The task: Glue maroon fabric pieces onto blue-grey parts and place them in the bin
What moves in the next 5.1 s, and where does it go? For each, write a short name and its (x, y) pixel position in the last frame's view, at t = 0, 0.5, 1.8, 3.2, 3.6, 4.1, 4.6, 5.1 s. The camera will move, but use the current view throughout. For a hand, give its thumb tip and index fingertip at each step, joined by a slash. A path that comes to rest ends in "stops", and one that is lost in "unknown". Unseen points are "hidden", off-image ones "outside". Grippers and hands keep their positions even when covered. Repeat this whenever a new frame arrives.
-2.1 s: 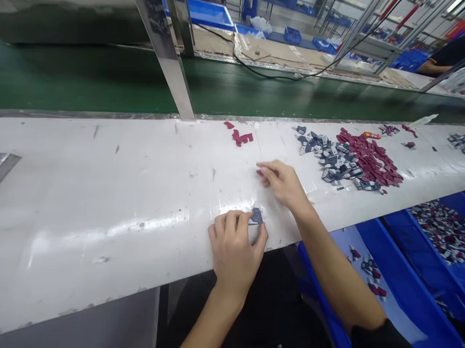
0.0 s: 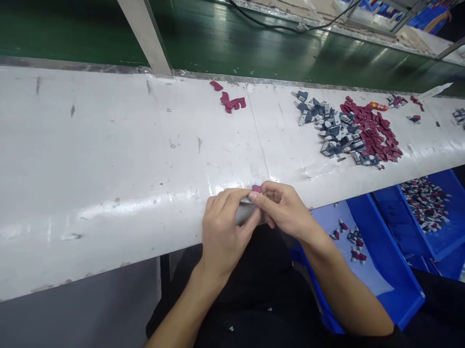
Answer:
blue-grey plastic part: (253, 194) (266, 200) (267, 207) (274, 206) (276, 207) (280, 207) stops
maroon fabric piece: (256, 189) (270, 198) (268, 210) (275, 209) (278, 211) (283, 211) (279, 211) (284, 212)
left hand: (254, 203)/(256, 197) (265, 215)/(268, 204) (273, 213)/(276, 213) (280, 211)/(279, 209) (281, 211)/(282, 211) (284, 208)/(285, 227) (284, 213)/(283, 233) (283, 209)/(279, 230)
right hand: (242, 196)/(261, 207) (261, 201)/(269, 216) (266, 207)/(267, 207) (274, 203)/(280, 210) (281, 204)/(281, 208) (290, 205)/(284, 209) (284, 204)/(286, 209) (282, 210)/(291, 214)

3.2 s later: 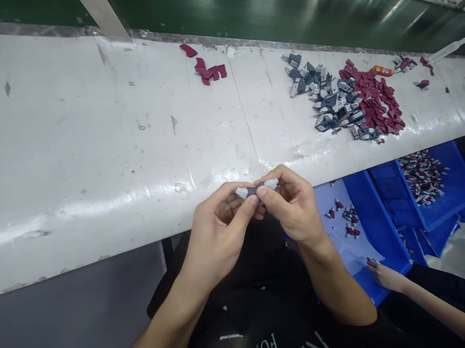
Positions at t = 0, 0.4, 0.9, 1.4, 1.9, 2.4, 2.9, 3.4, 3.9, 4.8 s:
blue-grey plastic part: (256, 189) (260, 190) (263, 190) (267, 190) (267, 191) (272, 195) (271, 198) (276, 192) (273, 192) (325, 201)
maroon fabric piece: (257, 192) (262, 194) (267, 194) (262, 195) (268, 195) (269, 201) (270, 205) (272, 196) (268, 197) (324, 200)
left hand: (264, 194)/(264, 192) (265, 194)/(266, 194) (267, 191)/(269, 211) (268, 196)/(267, 217) (267, 192)/(264, 214) (263, 198)/(271, 215) (264, 198)/(271, 213) (262, 205)/(273, 213) (264, 204)/(267, 224) (236, 179)/(233, 181)
right hand: (253, 186)/(263, 193) (263, 186)/(265, 191) (273, 187)/(268, 192) (267, 187)/(270, 192) (265, 193)/(276, 197) (271, 196)/(281, 200) (267, 204)/(276, 204) (274, 188)/(280, 195) (273, 190)/(277, 198) (328, 188)/(328, 189)

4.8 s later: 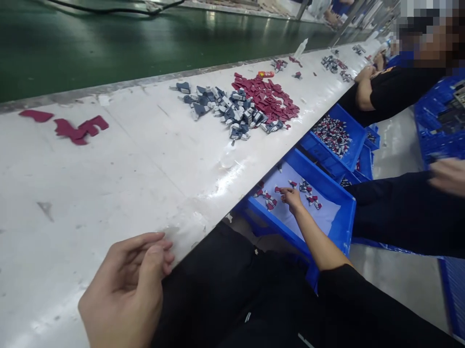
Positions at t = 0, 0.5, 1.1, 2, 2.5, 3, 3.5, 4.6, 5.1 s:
translucent glue bottle: (227, 164) (227, 164) (240, 133) (179, 205) (193, 198) (177, 199) (172, 211) (176, 205) (180, 212)
blue-grey plastic part: hidden hidden hidden (146, 247) (156, 249) (154, 249) (158, 248) stops
left hand: (157, 238)/(159, 239) (168, 240)/(166, 242) (163, 219)/(160, 213) (160, 242)/(145, 231) (162, 261)/(153, 234) (151, 265)/(151, 250) (166, 250)/(155, 250) (167, 249)/(153, 250) (169, 248)/(155, 250)
right hand: (275, 180)/(277, 180) (286, 171)/(288, 172) (226, 138)/(232, 132) (135, 241)/(167, 216) (165, 223)/(175, 194) (140, 212)/(167, 211) (140, 229)/(171, 226) (149, 216)/(171, 217) (154, 226)/(179, 228)

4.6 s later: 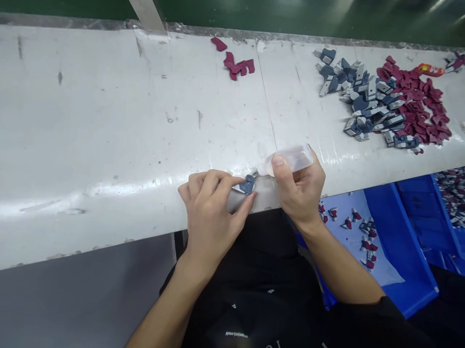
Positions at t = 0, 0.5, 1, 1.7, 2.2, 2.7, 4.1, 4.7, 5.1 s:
translucent glue bottle: (289, 160) (293, 169) (288, 174) (280, 166) (292, 162) (290, 161) (324, 132) stops
maroon fabric piece: hidden hidden hidden hidden hidden hidden hidden (232, 61) (259, 155)
right hand: (274, 157)/(280, 169) (275, 167)/(284, 182) (268, 172)/(277, 187) (263, 165)/(272, 178) (275, 156)/(279, 170) (273, 159)/(281, 172) (326, 145)/(346, 138) (228, 65)/(226, 66) (248, 148)/(254, 156)

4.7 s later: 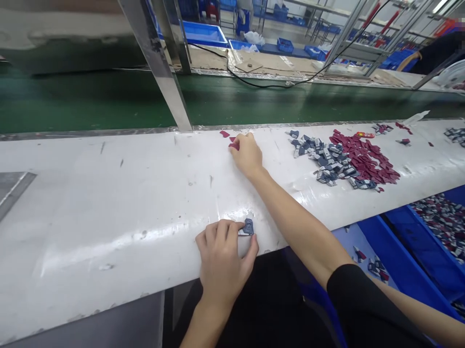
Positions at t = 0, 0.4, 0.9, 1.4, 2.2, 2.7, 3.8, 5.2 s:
blue-grey plastic part: (247, 227) (249, 226) (248, 225) (247, 224) (259, 236) (269, 251) (273, 263) (283, 268)
maroon fabric piece: (235, 144) (256, 207) (251, 224) (248, 225) (262, 231) (271, 254) (272, 270) (280, 275)
left hand: (247, 233)/(243, 228) (252, 231)/(244, 230) (254, 230)/(245, 231) (254, 230)/(246, 231) (261, 243)/(259, 238) (273, 262)/(269, 253) (276, 270)/(275, 269) (284, 278)/(284, 280)
right hand: (232, 146)/(231, 146) (249, 204)/(254, 207) (244, 225)/(251, 220) (240, 226)/(257, 221) (250, 236)/(265, 250) (268, 257)/(268, 268) (276, 264)/(281, 281) (285, 265)/(289, 286)

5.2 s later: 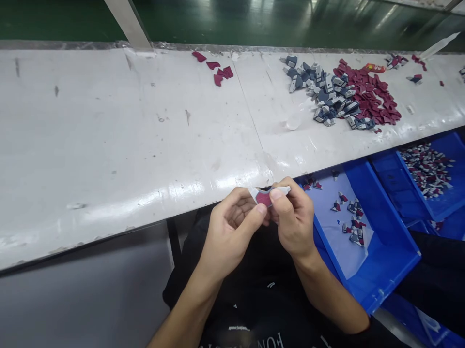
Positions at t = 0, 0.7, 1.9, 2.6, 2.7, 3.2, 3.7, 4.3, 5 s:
blue-grey plastic part: (267, 192) (264, 198) (265, 202) (272, 204) (273, 204) (270, 206) (279, 194) (302, 187) hidden
maroon fabric piece: (264, 199) (262, 203) (266, 207) (274, 212) (275, 212) (270, 215) (277, 200) (301, 190) hidden
left hand: (268, 201)/(268, 204) (265, 203)/(267, 204) (261, 201)/(262, 208) (271, 207)/(269, 212) (271, 206)/(269, 212) (270, 205)/(268, 213) (282, 201)/(279, 202) (307, 197)/(299, 195) (257, 159)/(246, 144)
right hand: (269, 188)/(273, 208) (267, 189)/(274, 212) (270, 199)/(271, 215) (275, 197)/(281, 218) (275, 198)/(281, 218) (270, 199)/(278, 218) (283, 188)/(285, 206) (314, 182)/(303, 199) unknown

